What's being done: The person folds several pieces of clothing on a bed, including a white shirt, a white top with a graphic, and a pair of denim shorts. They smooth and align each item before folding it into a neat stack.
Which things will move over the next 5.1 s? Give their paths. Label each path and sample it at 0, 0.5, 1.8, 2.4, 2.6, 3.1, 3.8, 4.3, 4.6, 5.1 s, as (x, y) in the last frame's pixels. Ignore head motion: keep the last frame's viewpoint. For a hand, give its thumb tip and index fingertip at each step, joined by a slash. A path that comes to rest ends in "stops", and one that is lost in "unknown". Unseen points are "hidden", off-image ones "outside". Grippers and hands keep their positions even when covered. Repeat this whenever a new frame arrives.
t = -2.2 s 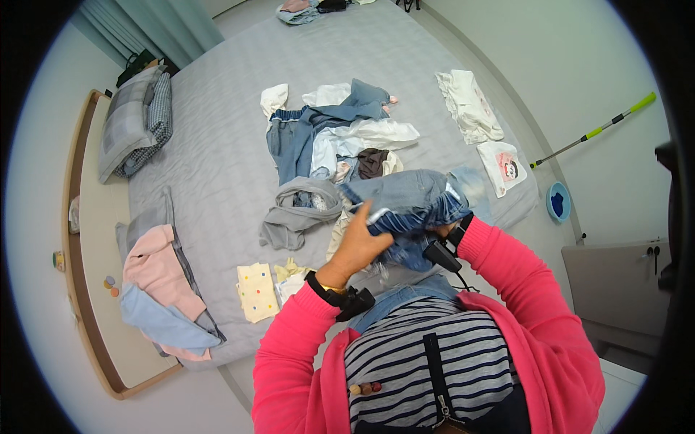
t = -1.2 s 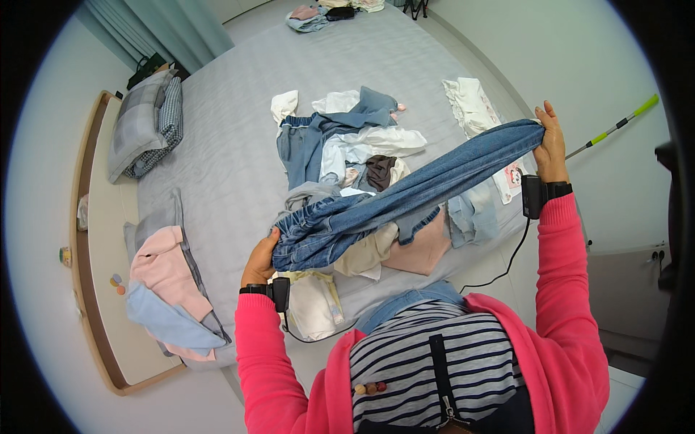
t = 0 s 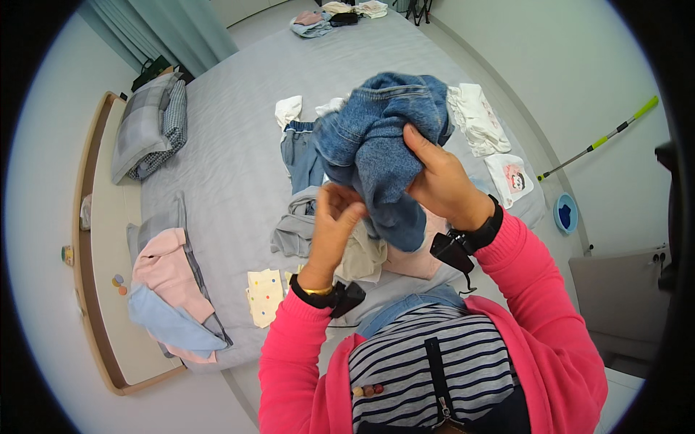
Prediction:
small blue jeans with lace cuffs: (380, 146) (401, 189) (415, 190) (394, 223) (408, 234) (417, 223) (417, 225) (426, 221) (423, 218) (427, 222)
left hand: (363, 207)/(344, 186) (339, 193)/(344, 181) (403, 231)/(376, 179) (378, 224)/(384, 209) (401, 240)/(403, 218) (396, 237)/(396, 217) (414, 242)/(410, 221) (406, 245)/(406, 221) (409, 239)/(400, 206) (413, 247)/(415, 224)
right hand: (409, 129)/(378, 130) (433, 188)/(410, 172) (401, 198)/(397, 170) (397, 210)/(385, 204) (403, 228)/(394, 221) (405, 230)/(385, 228) (412, 234)/(394, 229) (413, 232)/(399, 227) (413, 231)/(401, 224) (410, 233)/(414, 219)

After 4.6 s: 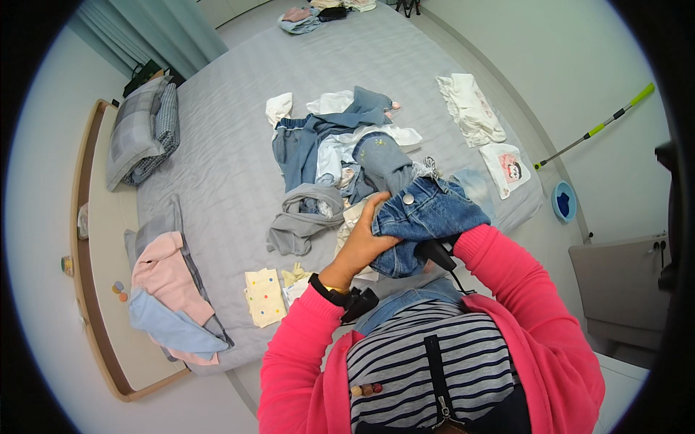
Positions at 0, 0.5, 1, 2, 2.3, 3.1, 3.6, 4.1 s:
small blue jeans with lace cuffs: (416, 212) (420, 217) (409, 212) (299, 209) (341, 199) (346, 158) (350, 163) (352, 181)
left hand: (402, 234)/(392, 200) (407, 243)/(408, 219) (378, 218)/(386, 210) (275, 209)/(275, 203) (385, 224)/(379, 193) (255, 173)/(263, 144) (293, 106)/(302, 114) (272, 136)/(282, 139)
right hand: (406, 226)/(394, 219) (403, 228)/(407, 214) (400, 206)/(389, 206) (448, 147)/(433, 133) (367, 182)/(354, 156) (442, 110)/(411, 84) (407, 137)/(397, 112) (405, 139)/(404, 124)

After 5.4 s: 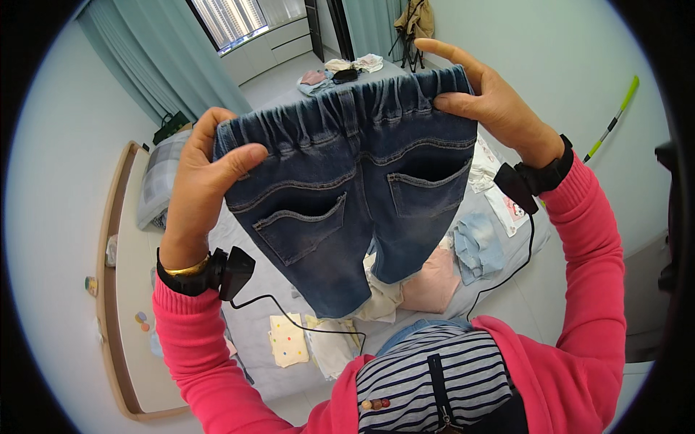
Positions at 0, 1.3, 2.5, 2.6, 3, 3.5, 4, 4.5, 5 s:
small blue jeans with lace cuffs: (356, 184) (380, 151) (378, 203) (379, 204) (392, 214) (413, 244) (413, 283) (414, 294) (414, 292)
left hand: (260, 143)/(243, 133) (359, 195)/(345, 169) (338, 187)/(350, 187) (338, 183)/(352, 184) (355, 162)/(364, 166) (389, 272)/(392, 276) (399, 301)/(395, 304) (398, 333)/(399, 330) (400, 333)/(408, 326)
right hand: (438, 106)/(419, 71) (400, 42)/(377, 17) (409, 189)/(399, 183) (413, 187)/(402, 182) (419, 167)/(412, 170) (436, 278)/(430, 273) (431, 299)/(429, 305) (443, 338)/(448, 337) (409, 303)/(405, 293)

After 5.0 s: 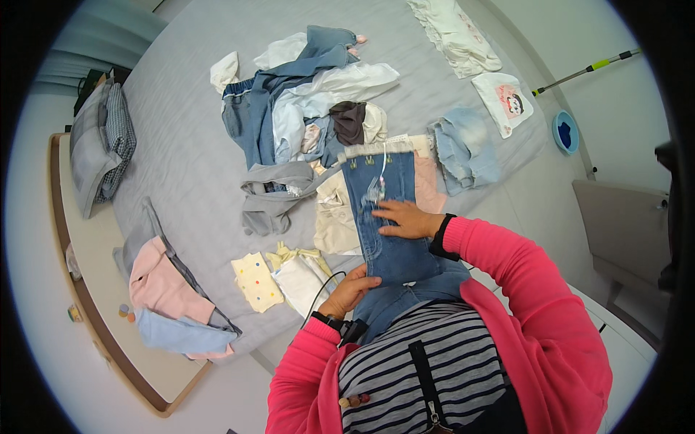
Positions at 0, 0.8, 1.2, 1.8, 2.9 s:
small blue jeans with lace cuffs: (389, 217) (388, 184) (391, 182) (399, 151) (425, 76)
left hand: (377, 279)/(386, 265) (366, 200)/(346, 192) (382, 199)/(366, 195) (434, 208)/(426, 168) (414, 82)/(407, 87)
right hand: (383, 231)/(378, 215) (407, 183)/(406, 180) (397, 191)/(399, 185) (425, 157)/(413, 151) (445, 80)/(450, 59)

